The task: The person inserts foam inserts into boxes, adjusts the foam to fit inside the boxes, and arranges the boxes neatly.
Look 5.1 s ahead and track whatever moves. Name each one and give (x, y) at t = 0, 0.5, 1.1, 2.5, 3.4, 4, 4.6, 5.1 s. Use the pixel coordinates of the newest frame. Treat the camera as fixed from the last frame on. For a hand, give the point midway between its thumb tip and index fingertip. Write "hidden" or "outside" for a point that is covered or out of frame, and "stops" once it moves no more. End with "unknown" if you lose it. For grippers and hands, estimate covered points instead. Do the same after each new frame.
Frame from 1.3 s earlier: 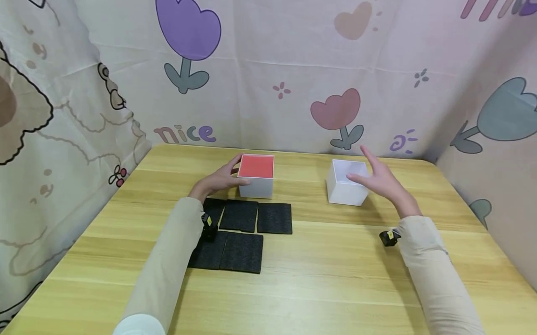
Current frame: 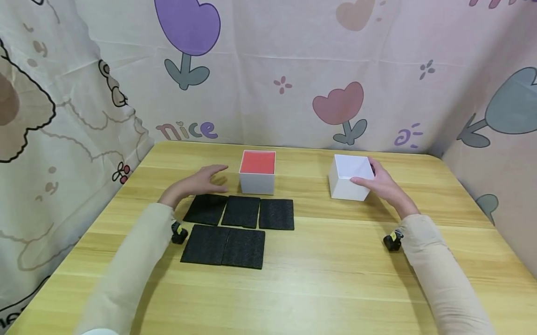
black square foam insert: (206, 209) (206, 209) (206, 210) (235, 171) (314, 162) (334, 161) (349, 165) (352, 168)
left hand: (222, 178) (195, 201) (193, 209) (218, 175) (300, 162) (323, 164) (338, 167) (340, 169)

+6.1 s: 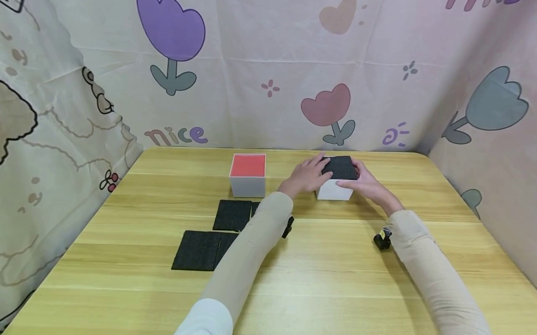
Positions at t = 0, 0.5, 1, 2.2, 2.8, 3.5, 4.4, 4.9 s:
left hand: (328, 165) (359, 187) (355, 188) (347, 171) (326, 183) (327, 186) (313, 189) (263, 204)

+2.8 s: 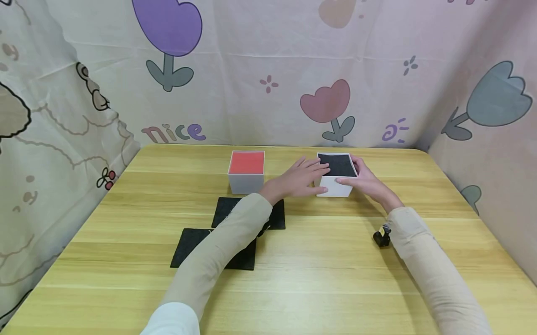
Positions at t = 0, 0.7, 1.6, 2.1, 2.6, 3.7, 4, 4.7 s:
black square foam insert: (188, 244) (188, 244) (188, 244) (188, 244) (188, 244) (193, 250) (191, 240) (242, 207)
left hand: (325, 180) (327, 183) (312, 187) (262, 202) (197, 234) (185, 250) (181, 241) (230, 205)

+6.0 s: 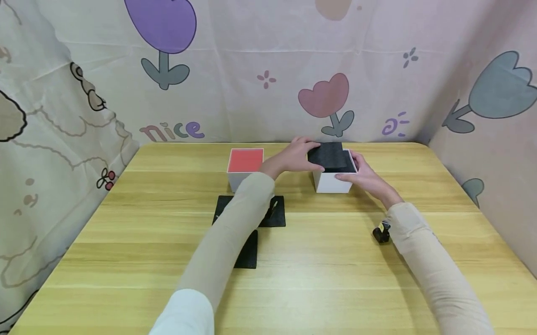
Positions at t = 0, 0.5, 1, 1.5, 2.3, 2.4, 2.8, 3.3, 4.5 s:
black square foam insert: (326, 155) (336, 160) (338, 161) (338, 161) (344, 162) (339, 158) (336, 157) (338, 159) (341, 161)
left hand: (319, 156) (328, 160) (327, 157) (325, 155) (343, 162) (351, 169) (354, 179) (354, 169) (348, 166)

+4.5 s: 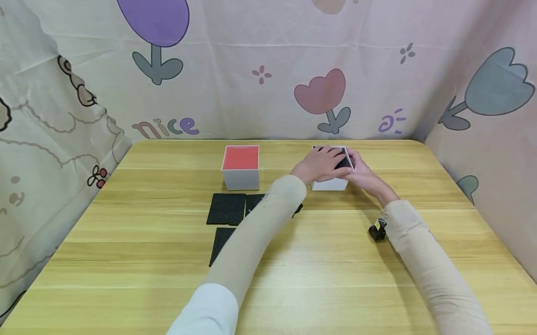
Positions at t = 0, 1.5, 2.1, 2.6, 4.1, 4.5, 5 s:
black square foam insert: (227, 208) (227, 208) (227, 208) (227, 208) (214, 206) (213, 209) (223, 196)
left hand: (344, 163) (318, 170) (280, 191) (239, 209) (207, 204) (206, 206) (218, 193)

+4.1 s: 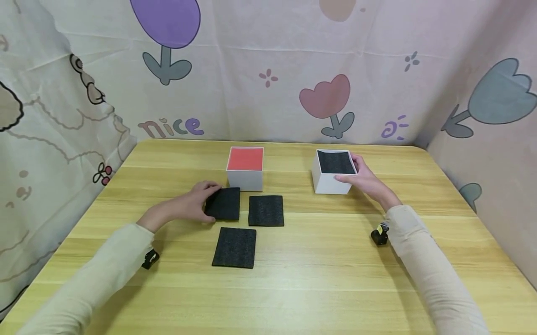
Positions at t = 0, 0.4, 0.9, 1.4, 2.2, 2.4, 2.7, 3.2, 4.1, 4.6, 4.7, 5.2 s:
black square foam insert: (222, 204) (221, 206) (235, 192) (278, 174) (327, 158) (335, 159) (341, 159) stops
left hand: (211, 203) (210, 206) (223, 193) (268, 173) (317, 158) (324, 158) (329, 157) (329, 160) (326, 160) (349, 174) (350, 178) (349, 172)

